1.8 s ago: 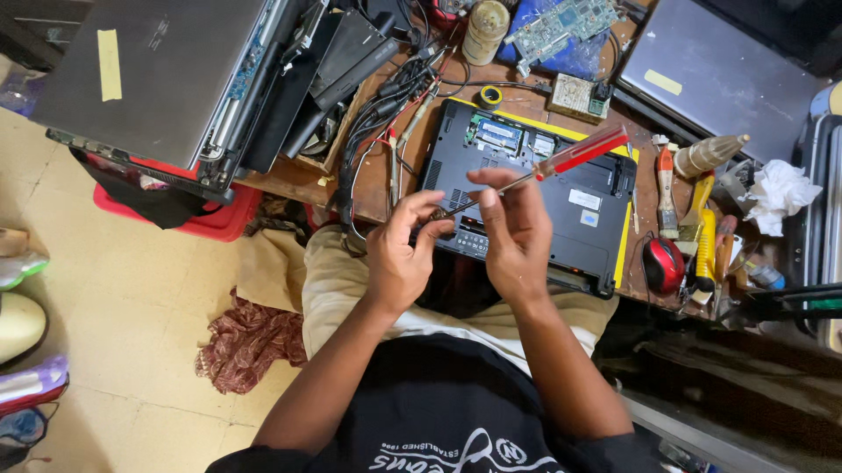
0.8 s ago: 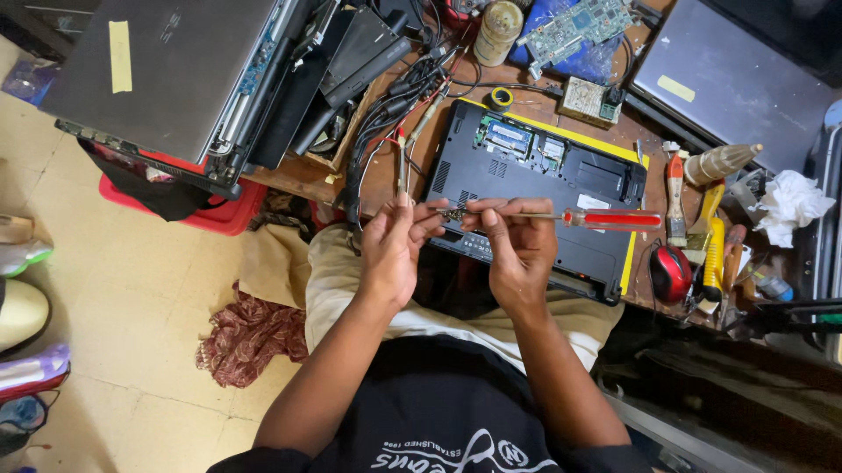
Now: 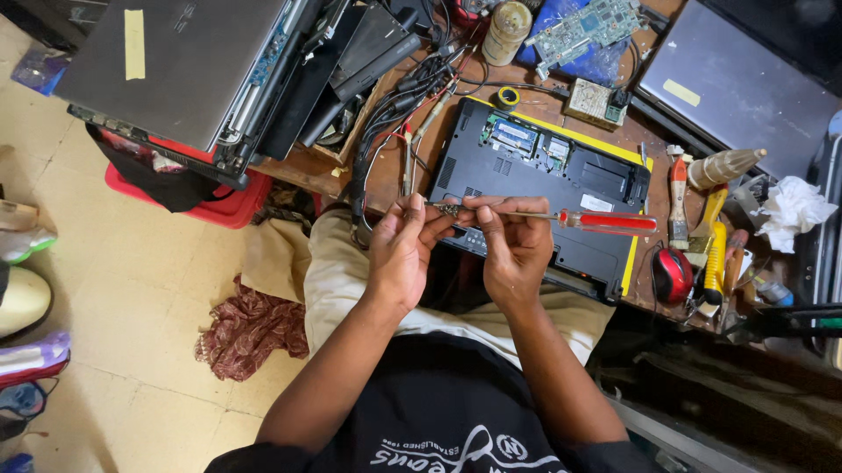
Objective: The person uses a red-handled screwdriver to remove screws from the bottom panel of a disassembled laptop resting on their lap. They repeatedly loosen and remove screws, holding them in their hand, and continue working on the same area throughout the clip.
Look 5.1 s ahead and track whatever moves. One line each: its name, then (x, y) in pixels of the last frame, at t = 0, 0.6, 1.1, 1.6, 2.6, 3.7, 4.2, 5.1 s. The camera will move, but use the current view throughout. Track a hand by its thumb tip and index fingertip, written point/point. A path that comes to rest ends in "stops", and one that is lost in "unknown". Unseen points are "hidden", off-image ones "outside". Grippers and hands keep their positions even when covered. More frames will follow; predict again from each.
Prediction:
red-handled screwdriver: (563, 218) (499, 171) (450, 168) (444, 162) (440, 157) (436, 159) (440, 155) (547, 161)
left hand: (417, 198)/(425, 202) (404, 217)/(407, 203) (418, 208)/(422, 187) (416, 196)/(425, 206) (418, 195)/(437, 205) (432, 173)/(443, 193) (432, 171)/(445, 182) (459, 218)/(463, 189)
right hand: (486, 207)/(496, 209) (449, 191)/(450, 197) (424, 197)/(426, 189) (412, 201)/(433, 165) (433, 173)/(428, 135) (409, 176)/(432, 134) (427, 172)/(447, 159) (492, 181)/(483, 170)

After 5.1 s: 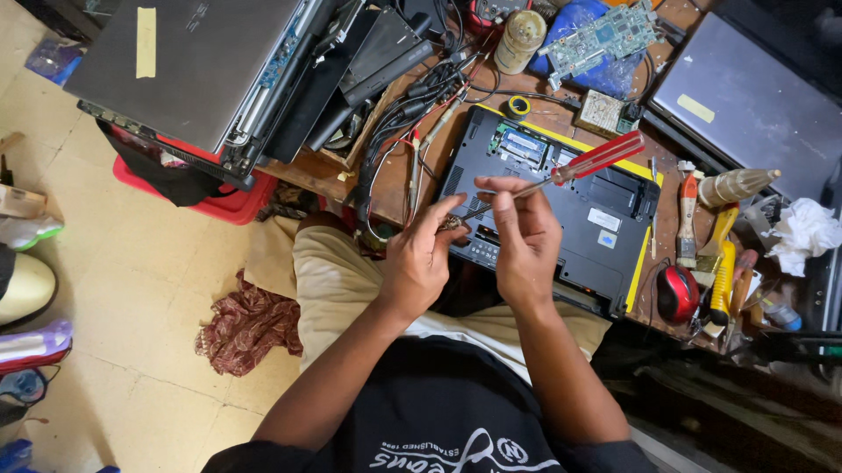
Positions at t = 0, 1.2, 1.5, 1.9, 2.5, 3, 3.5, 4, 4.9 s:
red-handled screwdriver: (558, 176) (586, 198) (585, 199) (596, 198) (570, 189) (493, 183) (455, 183) (444, 211) (448, 203)
left hand: (465, 229)/(471, 200) (454, 209)/(459, 220) (443, 204)/(455, 222) (431, 200)/(437, 207) (426, 214)/(431, 216) (409, 228)/(413, 219) (417, 235)/(416, 228) (425, 223)/(424, 222) (424, 209)/(437, 225)
right hand: (501, 194)/(492, 182) (515, 203)/(512, 199) (515, 203)/(512, 197) (525, 199)/(522, 193) (491, 199)/(490, 196) (440, 209)/(441, 211) (419, 214)/(425, 213) (410, 225)/(434, 221) (405, 211)/(427, 181)

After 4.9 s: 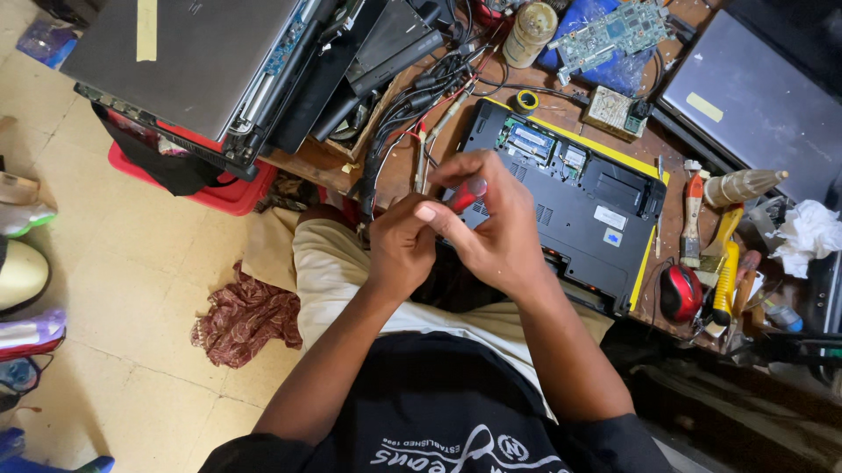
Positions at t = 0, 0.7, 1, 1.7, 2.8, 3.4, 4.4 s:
red-handled screwdriver: (463, 197) (458, 192) (448, 186) (455, 179) (441, 185) (443, 188) (688, 207)
left hand: (434, 203)/(447, 220) (435, 203)/(450, 214) (431, 204)/(434, 199) (450, 209)/(439, 186) (436, 206)/(441, 215) (430, 201)/(440, 222) (544, 165)/(537, 142)
right hand: (420, 205)/(443, 175) (415, 209)/(439, 170) (431, 200)/(450, 183) (434, 195)/(466, 178) (430, 200)/(446, 180) (419, 199)/(443, 191) (663, 204)/(650, 199)

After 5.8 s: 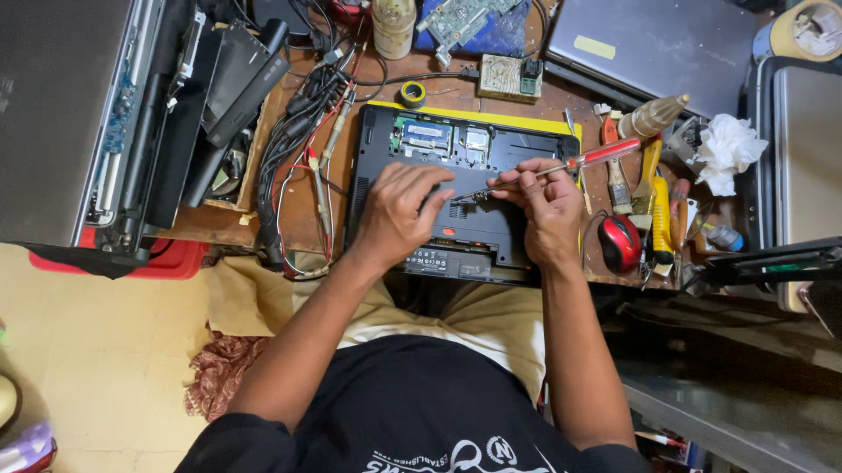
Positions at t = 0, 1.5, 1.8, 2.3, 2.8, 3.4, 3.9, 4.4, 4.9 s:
red-handled screwdriver: (572, 163) (562, 168) (564, 165) (573, 169) (593, 176) (636, 209) (642, 222) (674, 195) (628, 141)
left hand: (453, 192)/(455, 176) (465, 210)/(466, 209) (466, 204)/(464, 204) (462, 200)/(462, 197) (463, 187)/(463, 181) (474, 209)/(467, 202) (490, 214)/(480, 209) (509, 196)/(491, 170) (502, 190)/(507, 177)
right hand: (527, 173)/(523, 167) (516, 182)/(513, 178) (521, 179)/(516, 174) (529, 178)/(522, 174) (552, 180)/(546, 173) (581, 201)/(575, 197) (583, 212)/(577, 211) (607, 183)/(599, 181) (582, 148)/(580, 151)

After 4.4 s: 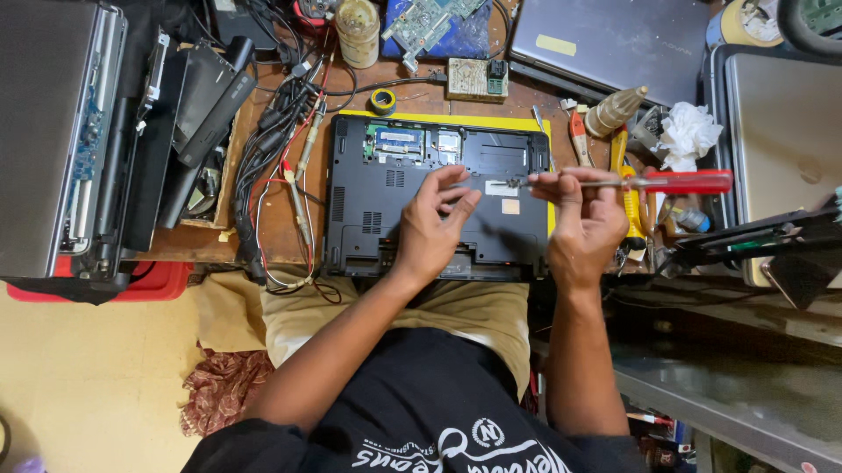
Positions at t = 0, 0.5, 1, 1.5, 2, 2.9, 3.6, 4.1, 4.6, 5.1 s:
red-handled screwdriver: (629, 183) (585, 134) (572, 131) (567, 136) (568, 125) (575, 130) (565, 173) (558, 172) (569, 180) (570, 183)
left hand: (478, 194)/(460, 170) (472, 189)/(476, 176) (473, 195)/(477, 182) (472, 194)/(477, 182) (473, 194)/(476, 182) (466, 192)/(476, 181) (459, 198)/(463, 185) (457, 198)/(459, 196) (439, 186)/(446, 197) (445, 187)/(450, 202)
right hand: (567, 176)/(560, 174) (544, 143)/(542, 147) (530, 140)/(534, 150) (531, 144)/(526, 125) (529, 145)/(521, 131) (527, 143)/(531, 150) (512, 172)/(509, 175) (503, 177)/(502, 180) (523, 174)/(517, 177) (526, 178)/(521, 179)

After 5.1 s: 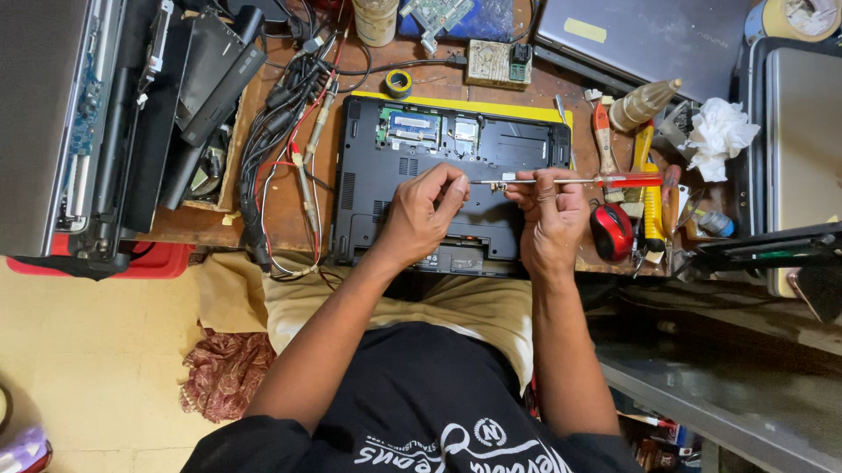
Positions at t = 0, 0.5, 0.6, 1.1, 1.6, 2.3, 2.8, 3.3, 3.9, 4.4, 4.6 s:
red-handled screwdriver: (595, 181) (598, 180) (598, 180) (617, 225) (567, 243) (565, 243) (626, 226) (583, 210) (585, 233) (583, 245) (581, 253)
left hand: (463, 179)/(468, 195) (464, 179)/(468, 196) (465, 182)/(469, 199) (465, 186)/(481, 182) (464, 187)/(480, 184) (452, 179)/(473, 177) (376, 169)/(401, 165) (437, 240)/(436, 238) (463, 250)/(451, 231) (457, 251)/(454, 232) (453, 240)/(450, 236)
right hand: (548, 174)/(541, 174) (548, 174)/(540, 177) (548, 175)/(541, 178) (538, 229)/(543, 234) (512, 249)/(514, 251) (509, 247)/(503, 242) (537, 233)/(527, 232) (508, 218)/(498, 216) (505, 232)/(501, 229) (501, 237)/(498, 235) (495, 240)/(494, 238)

